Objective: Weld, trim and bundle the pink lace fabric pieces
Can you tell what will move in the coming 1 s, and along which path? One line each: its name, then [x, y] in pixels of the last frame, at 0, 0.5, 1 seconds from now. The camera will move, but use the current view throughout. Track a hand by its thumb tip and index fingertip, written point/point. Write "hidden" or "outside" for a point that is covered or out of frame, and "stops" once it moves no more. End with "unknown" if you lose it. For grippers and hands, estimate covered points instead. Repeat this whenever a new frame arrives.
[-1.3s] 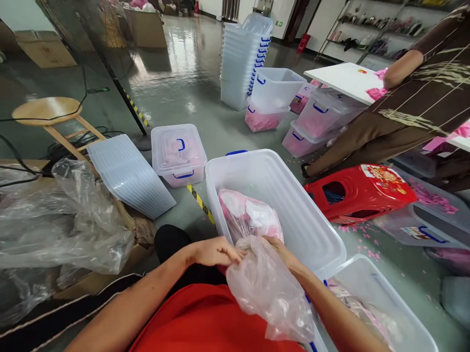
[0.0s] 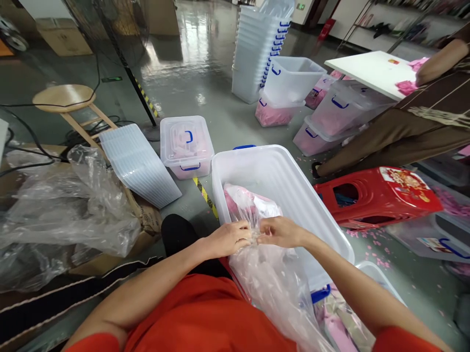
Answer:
clear plastic bag: [263, 256] [290, 228] [315, 195]
left hand: [250, 241]/[247, 247] [226, 202]/[230, 207] [273, 182]/[277, 178]
right hand: [259, 240]/[268, 240] [330, 266]/[338, 281] [376, 220]/[340, 219]

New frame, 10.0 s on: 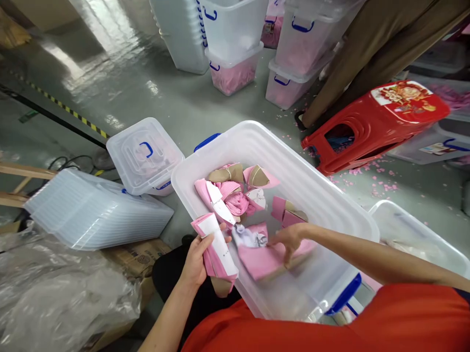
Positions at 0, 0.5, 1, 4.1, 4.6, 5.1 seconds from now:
pink fabric bundle with white label: [216, 250] [215, 247] [215, 248] [251, 282] [272, 300] [203, 251]
thick stack of pink fabric pieces: [264, 258] [274, 273] stops
long pink fabric bundle with cardboard strip: [214, 200] [214, 194] [272, 242] [230, 259] [230, 259] hidden
ruffled pink fabric bundle tied with cardboard: [235, 198] [235, 198] [235, 198] [273, 240] [281, 209] [237, 255]
left hand: [214, 234]/[215, 222] [215, 231]/[213, 221] [214, 233]/[217, 223] [259, 290]/[265, 257] [271, 323]/[283, 292] [187, 236]/[197, 226]
right hand: [273, 247]/[269, 238] [218, 208]/[222, 186] [261, 218]/[259, 212] [280, 193]/[261, 198] [309, 197]/[290, 177] [260, 258]/[247, 223]

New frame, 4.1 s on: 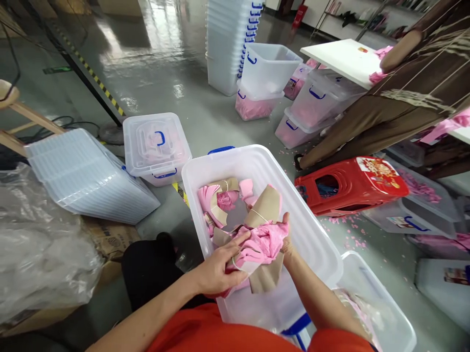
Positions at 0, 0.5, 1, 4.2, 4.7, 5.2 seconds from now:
pink fabric bundle with white label: [239, 268] [258, 278] [202, 233] hidden hidden hidden
ruffled pink fabric bundle tied with cardboard: [264, 240] [277, 218] [240, 239] [245, 252] [255, 241] [268, 240]
left hand: [245, 276]/[256, 251] [253, 296]/[269, 273] [192, 215]/[203, 210] [235, 304]/[240, 284] [225, 280]/[232, 262] [225, 275]/[234, 257]
right hand: [276, 208]/[258, 209] [301, 213]/[288, 196] [255, 245]/[251, 216] unknown

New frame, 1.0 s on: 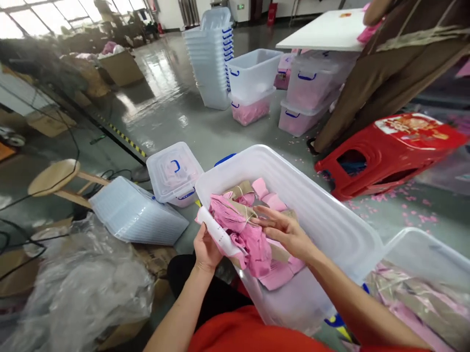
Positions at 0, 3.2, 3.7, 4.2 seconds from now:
ruffled pink fabric bundle tied with cardboard: [244, 230] [250, 229] [260, 223] [270, 220]
left hand: [208, 221]/[216, 215] [252, 285]/[254, 269] [245, 271]/[249, 254] [243, 266]/[248, 249]

